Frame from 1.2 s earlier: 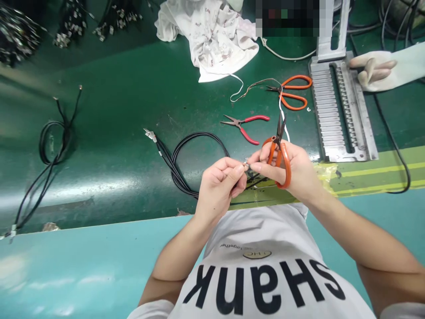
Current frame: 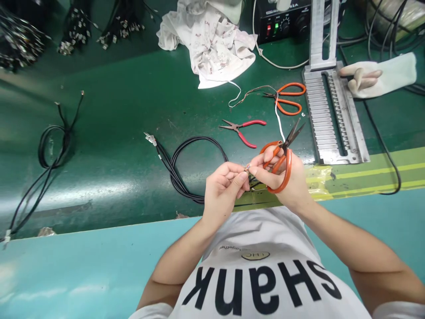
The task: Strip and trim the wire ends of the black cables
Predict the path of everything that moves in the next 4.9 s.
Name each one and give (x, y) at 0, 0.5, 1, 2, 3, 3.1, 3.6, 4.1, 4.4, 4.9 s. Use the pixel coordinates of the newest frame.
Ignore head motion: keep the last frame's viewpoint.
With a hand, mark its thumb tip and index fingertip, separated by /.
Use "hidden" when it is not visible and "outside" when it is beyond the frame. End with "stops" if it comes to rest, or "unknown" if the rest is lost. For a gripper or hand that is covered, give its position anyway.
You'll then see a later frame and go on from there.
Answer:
orange-handled scissors: (281, 157) (289, 162) (270, 182) (273, 175) (279, 169) (278, 167) (279, 170) (270, 191) (278, 176) (280, 178)
left hand: (248, 172)/(246, 176) (258, 185)/(262, 184) (257, 189)/(266, 193) (259, 192)/(266, 191) (261, 196)/(265, 196) (260, 196)/(264, 195) (259, 194)/(265, 192) (257, 194)/(264, 195) (260, 195)/(265, 193) (260, 195)/(266, 192)
right hand: (249, 169)/(266, 162) (268, 182)/(276, 171) (275, 182)/(275, 183) (275, 187)/(277, 185) (271, 195)/(273, 182) (269, 195)/(273, 180) (273, 193)/(278, 184) (278, 190)/(276, 191) (275, 191)/(277, 187) (277, 187)/(281, 184)

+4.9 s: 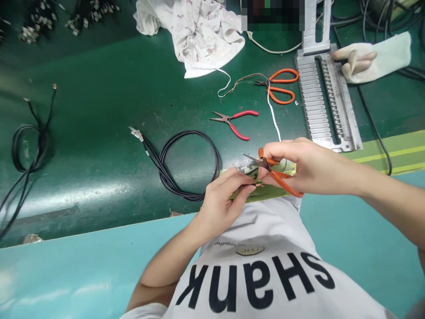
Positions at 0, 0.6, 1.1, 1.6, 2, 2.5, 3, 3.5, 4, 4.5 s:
orange-handled scissors: (272, 170) (263, 183) (273, 162) (273, 162) (278, 168) (265, 183) (274, 162) (284, 160) (279, 157) (274, 150)
left hand: (251, 188)/(258, 185) (250, 188)/(256, 194) (250, 190)/(256, 189) (249, 190)/(256, 187) (250, 189)/(258, 186) (248, 189)/(257, 191) (249, 192)/(256, 190) (248, 181)/(250, 176) (244, 172)/(242, 176) (246, 175)/(241, 175)
right hand: (269, 180)/(273, 176) (271, 185)/(270, 184) (261, 188)/(267, 174) (260, 190)/(268, 175) (266, 188)/(269, 179) (269, 187)/(273, 184) (261, 190)/(266, 174) (264, 186)/(272, 174) (250, 171)/(267, 162) (246, 169)/(261, 157)

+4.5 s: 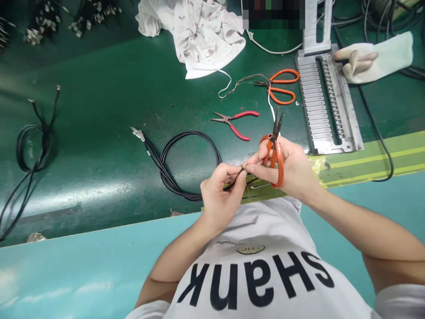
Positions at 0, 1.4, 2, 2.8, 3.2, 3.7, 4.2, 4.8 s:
orange-handled scissors: (275, 151) (266, 162) (256, 171) (251, 173) (251, 174) (270, 159) (271, 164) (267, 172)
coiled bunch of black cables: (172, 180) (168, 182) stops
left hand: (246, 175)/(242, 176) (237, 172)/(233, 149) (228, 174)/(232, 160) (228, 179)/(233, 162) (229, 179)/(233, 162) (231, 178)/(233, 159) (237, 182)/(232, 164) (240, 183)/(235, 162)
right hand: (246, 169)/(262, 158) (251, 171)/(260, 167) (251, 178)/(259, 166) (248, 179)/(257, 171) (250, 175)/(260, 171) (251, 170)/(263, 175) (241, 176)/(260, 168) (245, 176)/(254, 174)

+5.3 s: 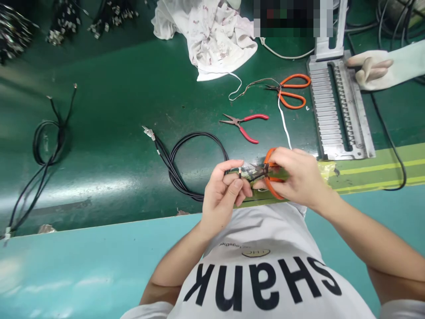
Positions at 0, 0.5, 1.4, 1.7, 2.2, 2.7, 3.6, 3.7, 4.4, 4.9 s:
orange-handled scissors: (268, 173) (261, 177) (259, 179) (259, 177) (281, 169) (284, 166) (284, 169) (284, 170) (281, 171) (274, 173)
left hand: (241, 180)/(241, 165) (236, 184)/(240, 165) (236, 185)/(240, 166) (236, 185)/(241, 167) (244, 187)/(242, 163) (252, 189)/(247, 167) (252, 187)/(250, 170) (250, 186)/(248, 172) (247, 186)/(244, 176) (248, 188)/(245, 179)
right hand: (262, 178)/(270, 173) (255, 181)/(265, 177) (254, 183)/(263, 182) (258, 175)/(263, 176) (256, 186)/(267, 177) (256, 188)/(273, 176) (253, 179)/(274, 175) (254, 177)/(275, 175) (254, 182)/(267, 176) (257, 179)/(266, 175)

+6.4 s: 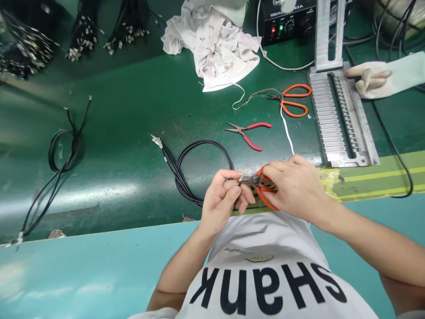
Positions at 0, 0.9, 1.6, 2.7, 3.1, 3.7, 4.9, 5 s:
orange-handled scissors: (261, 183) (262, 187) (264, 188) (263, 183) (263, 185) (264, 186) (290, 174) (290, 174)
left hand: (238, 187)/(240, 180) (239, 189)/(242, 181) (242, 191)/(243, 181) (244, 188)/(243, 178) (244, 189)/(244, 177) (246, 190)/(245, 177) (252, 190)/(249, 176) (257, 193)/(253, 177)
right hand: (264, 183)/(269, 183) (265, 189)/(273, 194) (266, 189)/(275, 195) (265, 181)/(267, 181) (266, 184)/(271, 186) (268, 182)/(273, 188) (268, 188)/(275, 182) (266, 189)/(276, 182)

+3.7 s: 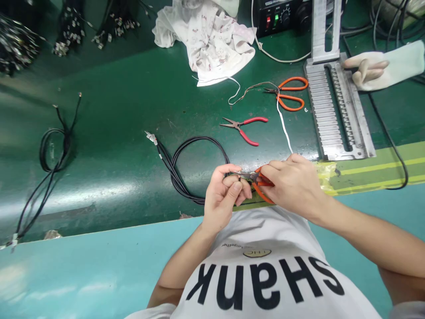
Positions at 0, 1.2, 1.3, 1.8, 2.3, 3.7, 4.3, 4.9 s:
orange-handled scissors: (259, 181) (285, 167) (285, 167) (286, 167) (283, 175) (258, 183) (278, 177) (285, 164)
left hand: (240, 184)/(239, 172) (247, 185)/(244, 170) (251, 187)/(247, 171) (256, 189)/(251, 171) unknown
right hand: (263, 176)/(269, 182) (262, 182)/(270, 176) (260, 183)/(271, 176) (262, 184)/(274, 175) (262, 180)/(276, 179) (261, 182)/(265, 186) (261, 176)/(272, 182) (260, 180)/(266, 174)

